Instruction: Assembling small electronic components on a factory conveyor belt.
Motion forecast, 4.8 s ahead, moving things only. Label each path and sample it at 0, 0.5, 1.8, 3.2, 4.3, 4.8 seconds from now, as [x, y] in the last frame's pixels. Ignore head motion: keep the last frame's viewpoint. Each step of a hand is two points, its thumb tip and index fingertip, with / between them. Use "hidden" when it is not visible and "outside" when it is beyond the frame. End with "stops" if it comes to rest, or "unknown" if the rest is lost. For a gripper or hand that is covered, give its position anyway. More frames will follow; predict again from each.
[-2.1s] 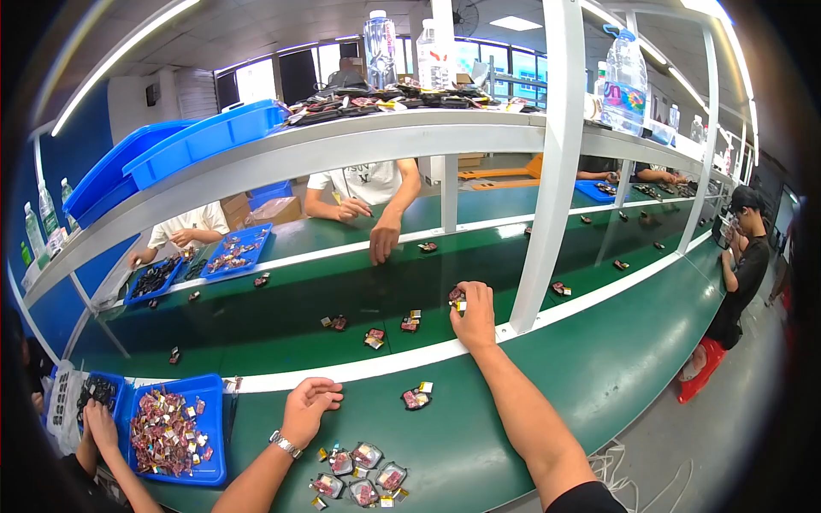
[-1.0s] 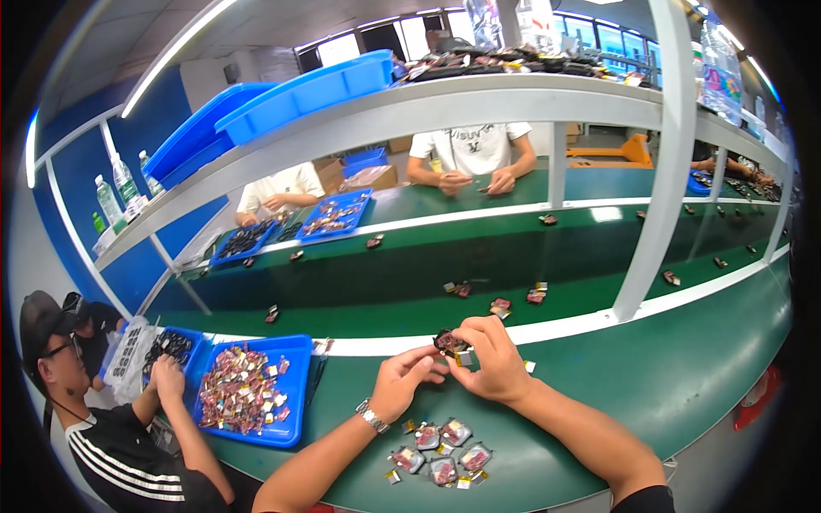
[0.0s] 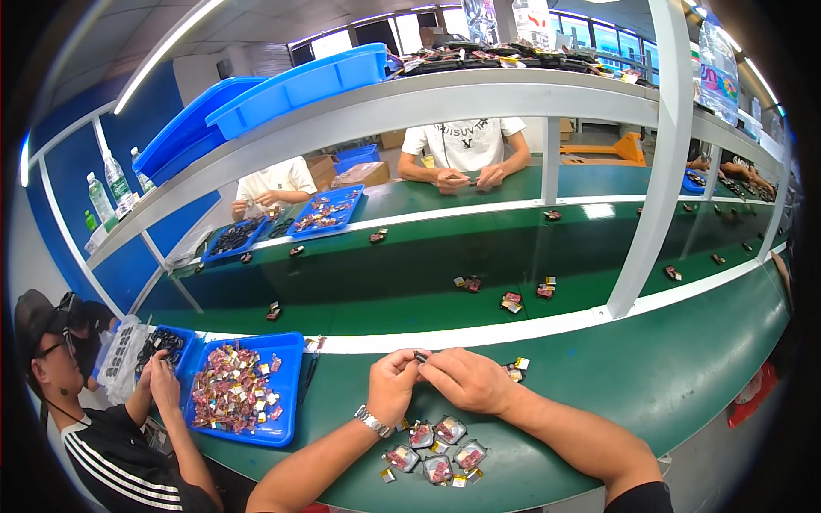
black module with red circuit board and battery: [421, 358] [431, 351] [505, 309] hidden hidden hidden
black module with red circuit board and battery: [471, 285] [471, 285] [471, 285] [389, 378] [398, 377] [402, 376]
left hand: [418, 358]/[426, 354] [424, 360]/[433, 353] [425, 358]/[432, 347] [416, 352]/[422, 336] [422, 359]/[428, 344] [420, 365]/[427, 346]
right hand: [438, 380]/[428, 365] [440, 373]/[438, 349] [505, 325]/[511, 302] [435, 364]/[428, 351] [435, 369]/[428, 359] [433, 369]/[430, 363]

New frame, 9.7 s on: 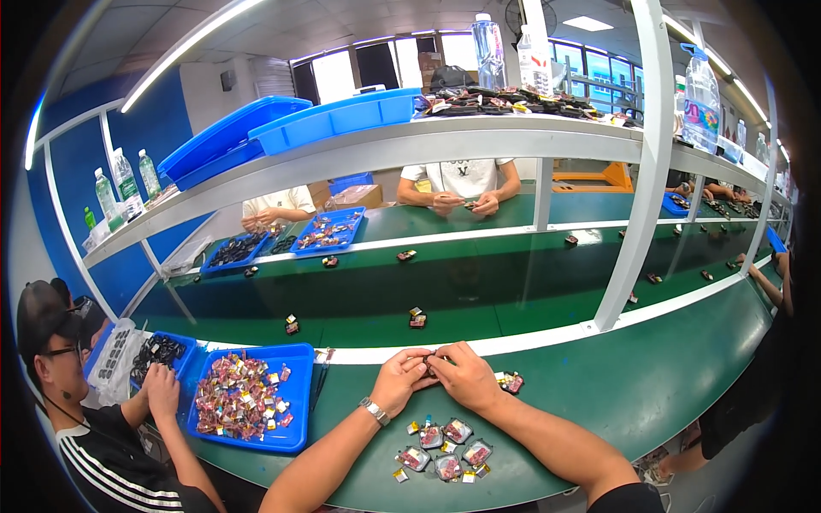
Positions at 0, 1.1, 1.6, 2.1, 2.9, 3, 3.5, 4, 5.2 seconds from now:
black module with red circuit board and battery: [431, 363] [504, 310] stops
black module with red circuit board and battery: [417, 319] hidden [427, 363] [397, 367] [412, 370] [422, 366] [421, 357] [421, 359] [429, 359]
left hand: [425, 364]/[427, 353] [428, 344]/[430, 341] [433, 337]/[444, 350] [399, 361]/[409, 347] [413, 362]/[420, 351] [413, 366]/[421, 354] [416, 361]/[420, 339] [424, 366]/[428, 348] [421, 367]/[427, 352]
right hand: [437, 370]/[434, 363] [451, 307]/[468, 291] [455, 360]/[445, 333] [442, 337]/[502, 227] [702, 466]/[742, 371] [682, 504]/[737, 413] [479, 330]/[478, 312] [436, 365]/[431, 352] [431, 372]/[429, 365]

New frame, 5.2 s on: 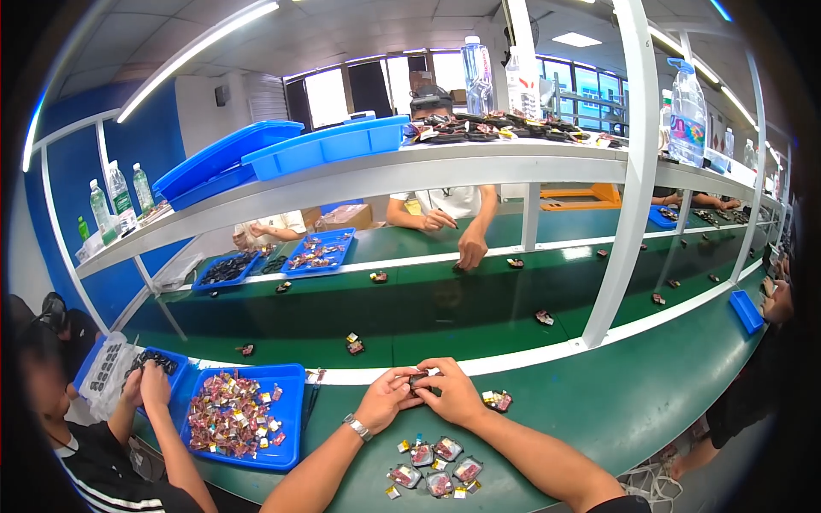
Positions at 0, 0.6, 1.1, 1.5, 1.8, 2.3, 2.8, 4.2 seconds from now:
black module with red circuit board and battery: [418, 380] [421, 379] [427, 377] [427, 374] [418, 380] [418, 381] [446, 332] [545, 323]
black module with red circuit board and battery: [354, 345] [354, 345] [354, 345] [354, 345] [354, 345] [354, 345] [354, 345] [418, 383]
left hand: [411, 387]/[416, 372] [410, 385]/[414, 373] [406, 386]/[409, 374] [406, 383]/[409, 371] [407, 382]/[411, 371] [413, 383]/[415, 372] [386, 367]/[387, 356] [413, 383]/[418, 372]
right hand: [421, 391]/[419, 385] [419, 390]/[417, 383] [417, 392]/[412, 383] [418, 391]/[412, 381] [421, 386]/[419, 378] [424, 385]/[421, 379] [454, 334]/[454, 327] [425, 387]/[424, 378]

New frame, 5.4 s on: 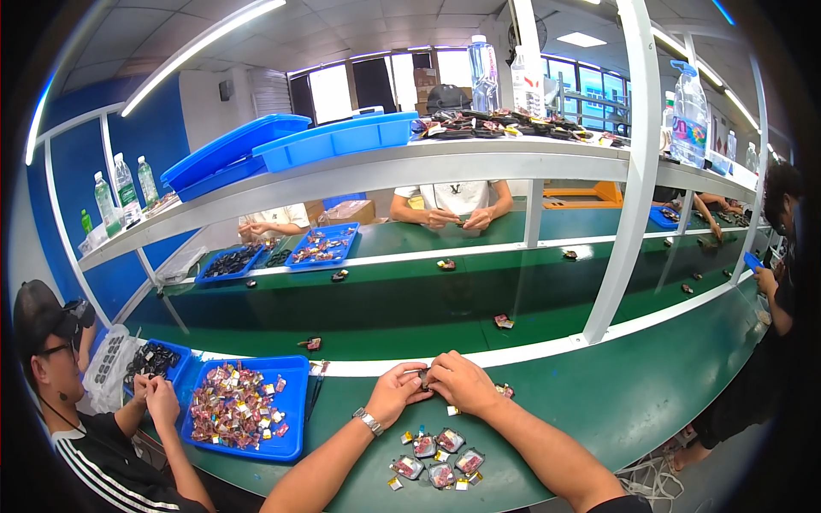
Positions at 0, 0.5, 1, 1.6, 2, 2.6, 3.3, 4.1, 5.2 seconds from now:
right hand: [434, 388]/[434, 380] [436, 390]/[431, 381] [433, 390]/[431, 385] [426, 389]/[424, 381] [426, 387]/[423, 379] [428, 387]/[424, 379] [427, 385]/[422, 377] [423, 385]/[416, 374] [429, 385]/[425, 372]

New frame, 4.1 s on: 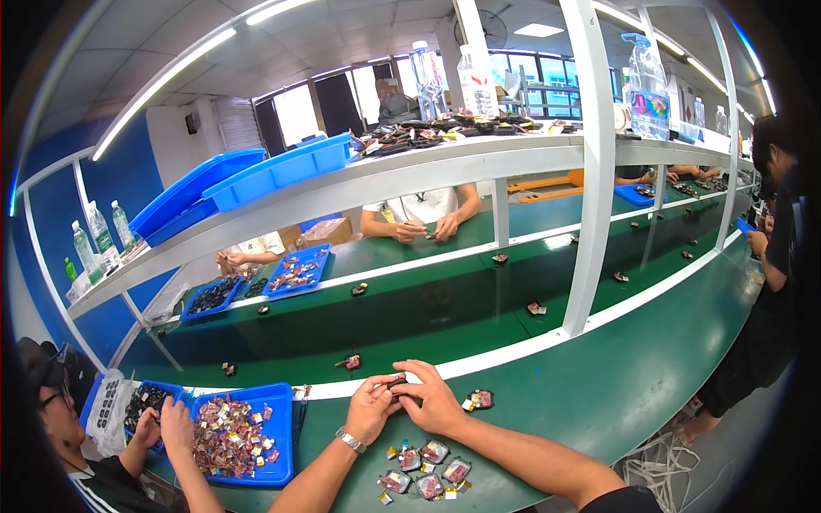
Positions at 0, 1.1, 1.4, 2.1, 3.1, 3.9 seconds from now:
black module with red circuit board and battery: [396, 382] [400, 385] [396, 382] [372, 363] [485, 317] [485, 317]
black module with red circuit board and battery: [351, 362] [351, 362] [351, 362] hidden [373, 399] [393, 394]
left hand: [392, 391]/[393, 379] [395, 392]/[396, 380] [393, 387]/[394, 374] [355, 383]/[354, 373] [395, 392]/[402, 380] [404, 398]/[408, 382]
right hand: [403, 399]/[395, 389] [410, 398]/[404, 386] [403, 395]/[400, 378] [371, 361]/[391, 348] [414, 400]/[406, 390] [419, 402]/[413, 397]

